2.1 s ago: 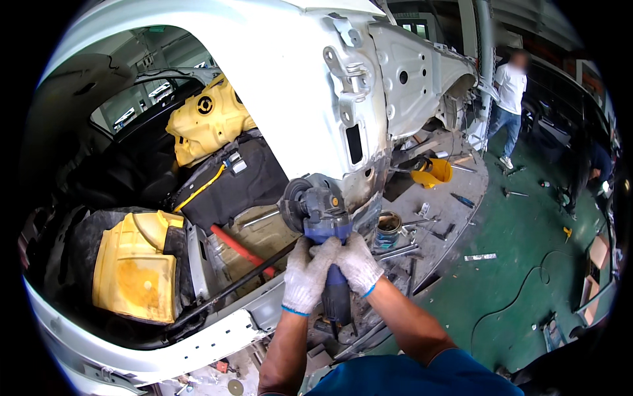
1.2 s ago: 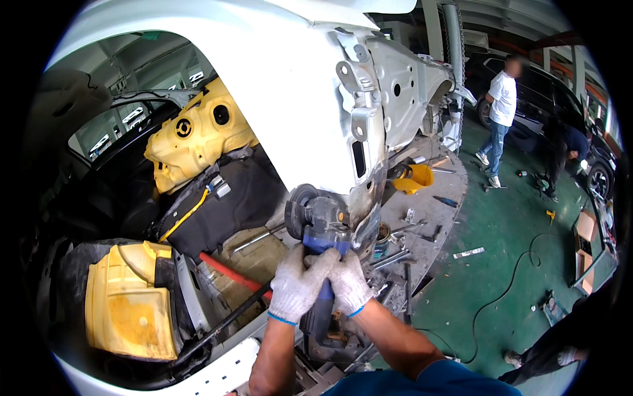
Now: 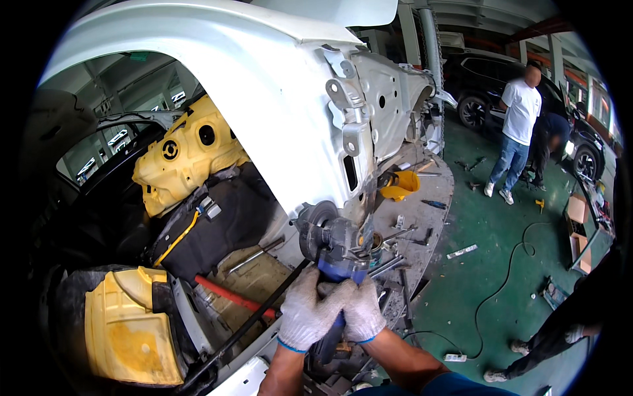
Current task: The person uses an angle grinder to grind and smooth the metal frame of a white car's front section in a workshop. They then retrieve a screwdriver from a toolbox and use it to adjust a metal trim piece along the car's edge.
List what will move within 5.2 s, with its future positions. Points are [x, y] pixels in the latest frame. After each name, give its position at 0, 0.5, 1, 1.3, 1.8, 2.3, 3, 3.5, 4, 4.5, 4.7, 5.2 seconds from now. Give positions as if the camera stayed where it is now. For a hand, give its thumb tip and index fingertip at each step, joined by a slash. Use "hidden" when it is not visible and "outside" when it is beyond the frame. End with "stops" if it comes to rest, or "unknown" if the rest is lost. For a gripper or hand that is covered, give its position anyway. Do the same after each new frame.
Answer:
blue angle grinder: [336, 272] [322, 270] [318, 266] [326, 269] [364, 272] [341, 272] [338, 275] [402, 285] [413, 325] [411, 340] [417, 339] [454, 317]
left hand: [350, 286]/[330, 280] [331, 273]/[318, 270] [318, 269]/[310, 264] [328, 277]/[319, 270] [365, 283]/[353, 272] [347, 280]/[337, 272] [346, 281]/[331, 275] [419, 312]/[385, 279] [409, 369]/[421, 352] [403, 377]/[412, 359] [404, 379]/[408, 357] [316, 313]/[294, 306]
right hand: [323, 288]/[325, 273] [312, 275]/[311, 268] [303, 272]/[303, 264] [312, 277]/[311, 267] [346, 284]/[348, 272] [327, 284]/[329, 274] [325, 285]/[326, 272] [403, 289]/[400, 276] [425, 308]/[417, 312] [415, 324]/[411, 327] [421, 321]/[417, 326] [458, 300]/[452, 306]

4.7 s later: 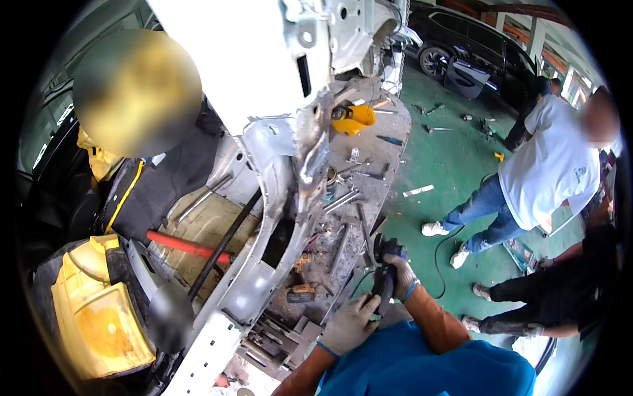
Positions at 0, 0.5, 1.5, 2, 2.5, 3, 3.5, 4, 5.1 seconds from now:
blue angle grinder: [386, 275] [419, 255] [466, 234] [455, 174] [395, 155] [380, 151] [385, 148] stops
left hand: [378, 321]/[378, 296] [272, 252]/[247, 245] [267, 239]/[258, 251] [243, 229]/[228, 235] [231, 272]/[216, 280] [235, 269]/[225, 278] [231, 255]/[223, 262] [217, 264]/[214, 267] [384, 351]/[387, 352]
right hand: [387, 256]/[382, 262] [423, 235]/[416, 242] [474, 212]/[464, 211] [453, 161]/[448, 164] [390, 156]/[392, 156] [377, 155]/[377, 152] [399, 169]/[403, 162] [469, 270]/[471, 272] [453, 243]/[456, 244]

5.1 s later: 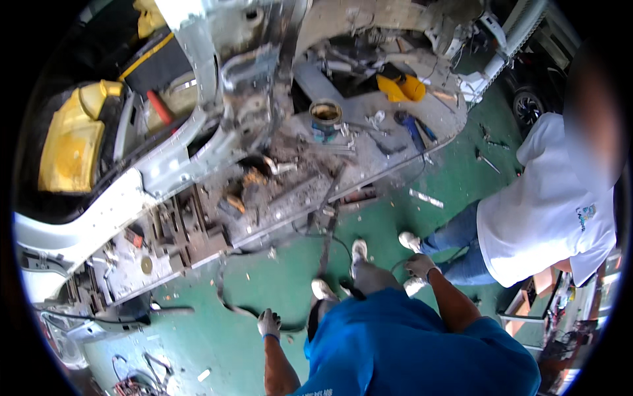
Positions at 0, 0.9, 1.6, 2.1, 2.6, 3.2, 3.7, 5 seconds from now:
steel flat chisel: [439, 98] [439, 98] [439, 98] [439, 98] [439, 98] [439, 98] [439, 98] [402, 188]
left hand: [269, 310]/[271, 313] [281, 291]/[279, 294] [300, 326]/[299, 328] [278, 317]/[281, 321] [286, 283]/[286, 285] [355, 153]/[347, 151] [368, 164]/[360, 168] [391, 205]/[384, 200]
right hand: [404, 266]/[407, 269] [416, 263]/[419, 269] [396, 252]/[396, 249] [393, 233]/[396, 229] [386, 192]/[387, 194] [442, 138]/[445, 138] [445, 105]/[444, 104] [414, 187]/[411, 190]

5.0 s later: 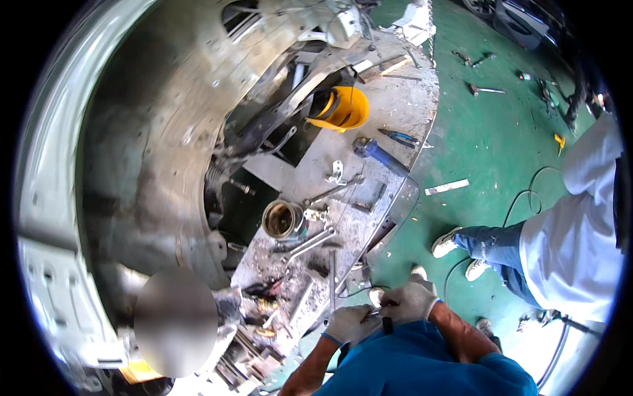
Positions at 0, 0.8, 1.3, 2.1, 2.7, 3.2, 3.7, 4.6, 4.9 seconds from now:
steel flat chisel: [374, 314] [370, 380] [336, 391] outside [250, 394] outside [206, 370] [251, 361] [234, 345]
left hand: [375, 320]/[370, 311] [379, 385]/[370, 380] outside/[337, 392] outside [259, 392]/[260, 387] [253, 394]/[256, 391] [211, 376]/[212, 371] [238, 381]/[243, 380] [213, 377]/[220, 375]
right hand: [385, 312]/[389, 303] [372, 356]/[370, 358] [252, 331]/[231, 307] [377, 343]/[380, 337] [316, 334]/[316, 325] [217, 324]/[202, 298] [346, 335]/[350, 331] [363, 381]/[368, 380] [353, 373]/[359, 368]

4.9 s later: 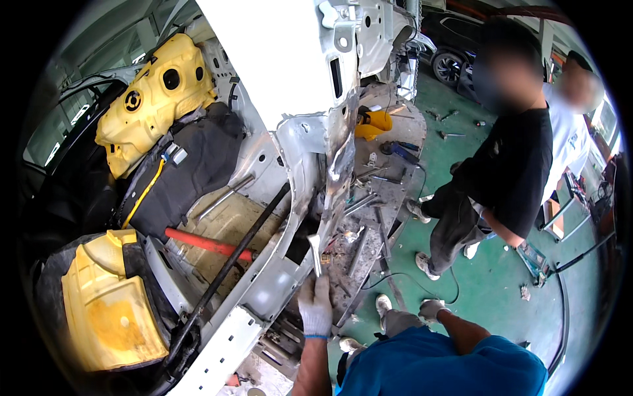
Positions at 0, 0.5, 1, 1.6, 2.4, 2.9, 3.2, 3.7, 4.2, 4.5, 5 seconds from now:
steel flat chisel: [318, 267] [308, 185] [330, 173] [355, 242] [347, 264] hidden hidden hidden hidden hidden hidden
left hand: [322, 276]/[326, 278] [310, 177]/[316, 178] [339, 168]/[339, 170] [368, 228]/[361, 221] [372, 349]/[361, 353] [381, 395]/outside outside outside [463, 356]/[463, 349] [463, 365]/[459, 359] unknown
right hand: [417, 315]/[418, 312] [347, 247]/[336, 233] [360, 215]/[350, 216] [364, 265]/[357, 259] [342, 269]/[345, 274] [404, 297]/[403, 297] [394, 306]/[396, 305] [336, 380]/[336, 377] outside outside outside

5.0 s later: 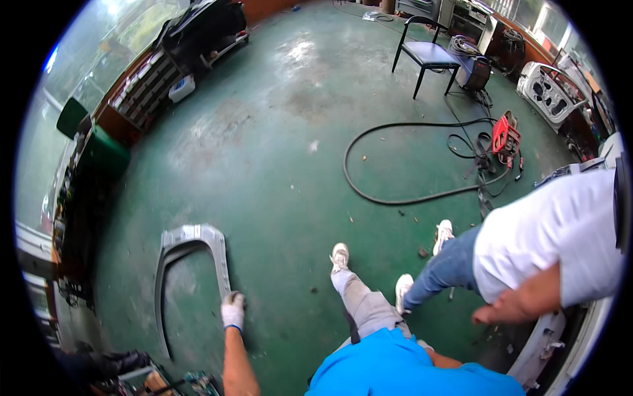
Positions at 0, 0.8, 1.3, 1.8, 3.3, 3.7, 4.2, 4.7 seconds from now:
left hand: [242, 298]/[241, 295] [252, 126]/[253, 133] [291, 42]/[290, 45] [326, 31]/[325, 31] [393, 2]/[392, 3] [405, 4]/[405, 6] stops
right hand: [406, 345]/[410, 346] [355, 124]/[359, 131] [364, 73]/[367, 78] [384, 23]/[387, 27] [423, 15]/[423, 17] [427, 14]/[428, 16] [428, 11]/[428, 13] [415, 10]/[416, 13]

